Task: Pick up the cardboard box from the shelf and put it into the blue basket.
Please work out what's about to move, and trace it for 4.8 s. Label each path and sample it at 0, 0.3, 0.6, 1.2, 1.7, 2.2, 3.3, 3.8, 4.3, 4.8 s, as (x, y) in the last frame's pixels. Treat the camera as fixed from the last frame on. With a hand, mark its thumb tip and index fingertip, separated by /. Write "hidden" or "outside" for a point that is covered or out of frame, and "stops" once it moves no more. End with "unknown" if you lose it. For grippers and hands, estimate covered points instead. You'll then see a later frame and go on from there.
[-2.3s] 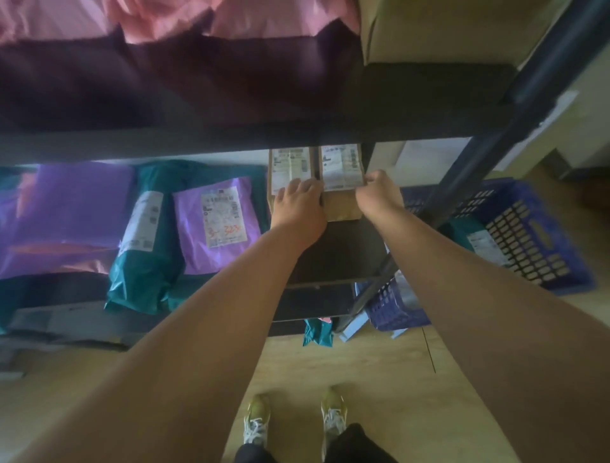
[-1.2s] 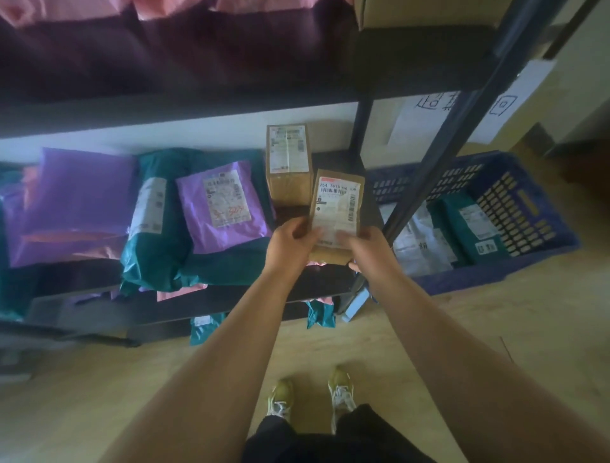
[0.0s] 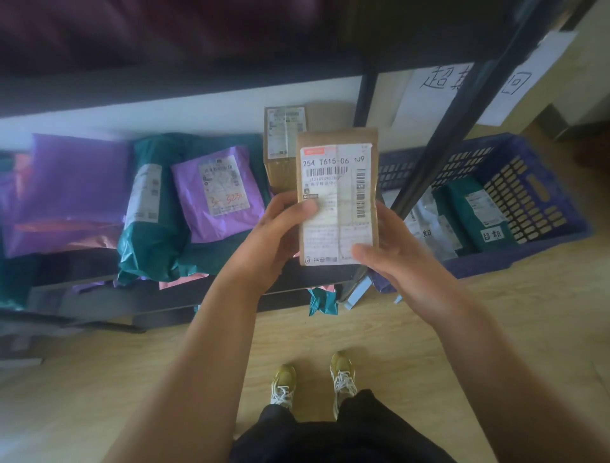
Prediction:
narrow cardboard box: (336, 197) (329, 193) (333, 180) (346, 188) (349, 141) stops
taped cardboard box: (283, 145) (283, 145) (283, 145) (283, 145) (283, 145) (288, 147) (304, 202) (283, 193) (288, 192) (278, 212)
left hand: (319, 209)/(318, 200) (307, 206)/(316, 187) (309, 187)/(320, 175) (335, 196)/(332, 196) (299, 162)/(306, 158) (273, 159)/(273, 153) (291, 201)/(299, 217) (268, 187)/(277, 179) (276, 191)/(270, 170) (272, 177)/(287, 202)
right hand: (340, 253)/(348, 205) (340, 263)/(348, 199) (337, 234)/(346, 193) (351, 193)/(356, 199) (369, 143)/(376, 142) (313, 140)/(322, 123) (316, 201)/(317, 213) (304, 233)/(308, 198) (309, 248)/(308, 194) (323, 220)/(313, 217)

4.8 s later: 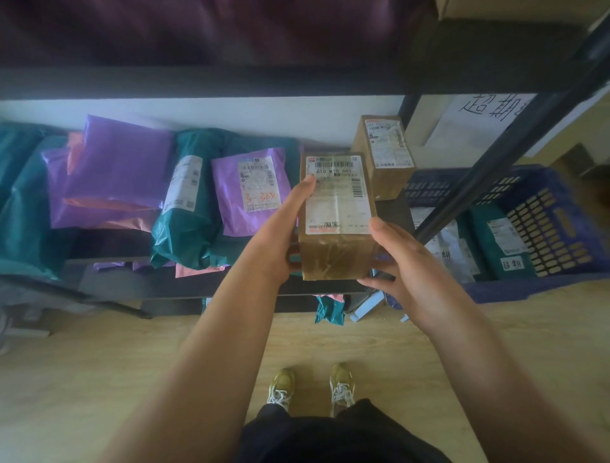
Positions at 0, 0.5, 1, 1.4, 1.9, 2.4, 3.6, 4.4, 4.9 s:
taped cardboard box: (336, 214) (344, 205) (335, 181) (333, 149) (320, 134) stops
purple package with orange numbers: (252, 191) (252, 191) (252, 191) (252, 191) (252, 191) (251, 198) (303, 209) (338, 200) (357, 162)
left hand: (323, 181)/(327, 207) (339, 194)/(327, 213) (323, 200)/(317, 196) (314, 165)/(313, 165) (232, 190)/(241, 178) (224, 205)/(223, 206) (269, 159)/(283, 184) (316, 186)/(320, 204) (327, 200)/(322, 195)
right hand: (371, 227)/(354, 224) (369, 211)/(365, 219) (354, 199)/(350, 197) (340, 176)/(344, 168) (318, 195)/(316, 191) (275, 207)/(286, 211) (344, 195)/(334, 193) (373, 236)/(372, 222) (384, 196)/(383, 181)

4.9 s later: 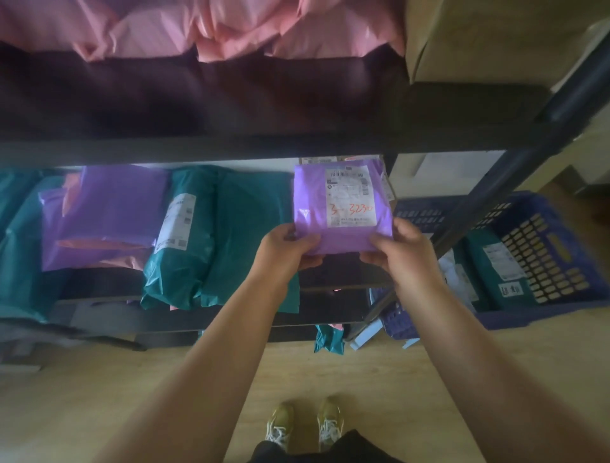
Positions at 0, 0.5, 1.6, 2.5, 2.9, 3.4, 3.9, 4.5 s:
purple package with orange numbers: (343, 206) (353, 178) (357, 173) stops
flat teal package with sticker: (252, 229) (252, 229) (261, 253) (241, 237) (264, 253) (250, 279) (262, 296) (286, 265)
left hand: (317, 239)/(312, 234) (296, 241)/(295, 234) (218, 266)/(219, 268) (197, 212)/(198, 215) (201, 197)/(197, 216) (181, 201)/(197, 221) (200, 210)/(213, 233) (219, 219)/(239, 229)
right hand: (372, 235)/(371, 220) (386, 187)/(399, 176) (289, 268)/(289, 264) (211, 288)/(238, 233) (270, 242)/(270, 235) (255, 268)/(254, 252) (279, 212)/(271, 217) (296, 234)/(289, 231)

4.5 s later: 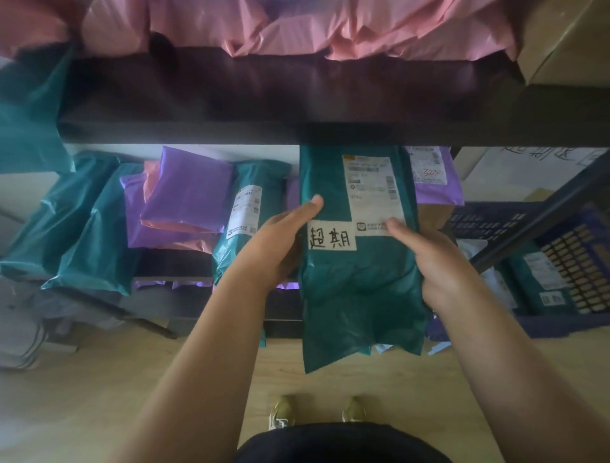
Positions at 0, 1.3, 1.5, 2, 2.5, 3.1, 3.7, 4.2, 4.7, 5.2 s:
flat teal package with sticker: (362, 253) (401, 293) (446, 323) outside outside (600, 285) (522, 279) (505, 280) (500, 277) (500, 277)
left hand: (324, 203)/(332, 215) (356, 312)/(367, 289) (392, 334)/(408, 308) (565, 375)/(571, 359) (583, 314)/(577, 313) (572, 274)/(582, 263) (509, 279)/(492, 267) (503, 286)/(485, 275) (532, 281)/(521, 271) (545, 285)/(544, 278)
right hand: (388, 222)/(376, 220) (420, 324)/(424, 299) (461, 359)/(462, 333) outside outside outside/(608, 276) (547, 287)/(536, 272) (535, 293)/(528, 290) (565, 288)/(554, 282) (597, 292)/(584, 287)

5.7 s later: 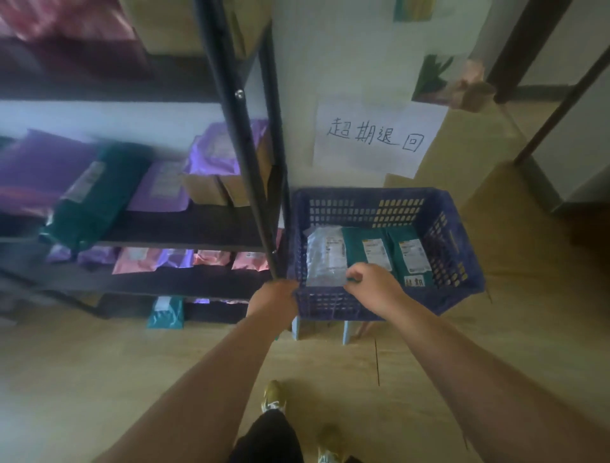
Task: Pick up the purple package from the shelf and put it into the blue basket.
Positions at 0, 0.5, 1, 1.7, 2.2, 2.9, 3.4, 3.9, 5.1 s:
flat purple labeled package: (161, 187) (161, 187) (161, 187) (161, 187) (154, 201) (142, 199) (124, 206) (126, 207) (163, 190)
left hand: (289, 293)/(298, 289) (155, 268)/(173, 256) (106, 238)/(121, 227) (138, 224)/(146, 209) (112, 216)/(127, 215) (97, 188)/(113, 195) (65, 186)/(58, 182) (75, 174)/(87, 182) (54, 194)/(63, 185)
right hand: (345, 280)/(345, 271) (204, 258)/(209, 252) (159, 218)/(167, 213) (166, 205)/(180, 202) (160, 211)/(161, 209) (146, 211)/(129, 202) (117, 178)/(127, 181) (115, 184)/(122, 182) (154, 204)/(166, 205)

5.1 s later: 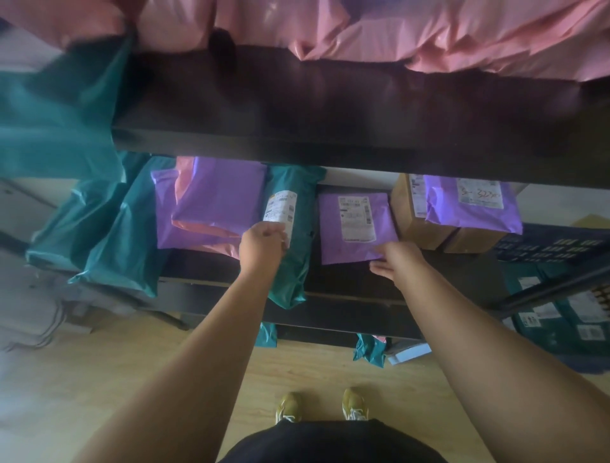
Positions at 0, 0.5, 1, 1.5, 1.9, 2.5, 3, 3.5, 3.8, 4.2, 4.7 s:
flat purple labeled package: (356, 226) (370, 230) stops
bulky rolled teal package: (291, 232) (278, 233) (272, 239) (306, 245) (339, 250) (331, 272) (294, 280) (292, 270) (286, 261) (306, 259) (302, 236)
left hand: (272, 238)/(286, 228) (260, 248)/(257, 253) (263, 256)/(262, 264) (284, 264)/(291, 268) (302, 260)/(316, 266) (311, 261)/(321, 262) (277, 249)/(293, 269) (289, 256)/(302, 255) (294, 252)/(289, 251) (308, 262)/(297, 250) (271, 257)/(285, 242)
right hand: (373, 252)/(377, 251) (309, 254)/(310, 253) (292, 257)/(293, 262) (333, 268)/(325, 258) (359, 288)/(350, 267) (369, 290)/(352, 288) (314, 291)/(311, 267) (319, 275)/(315, 254) (303, 304)/(316, 276) (320, 290)/(334, 266) (331, 254)/(339, 253)

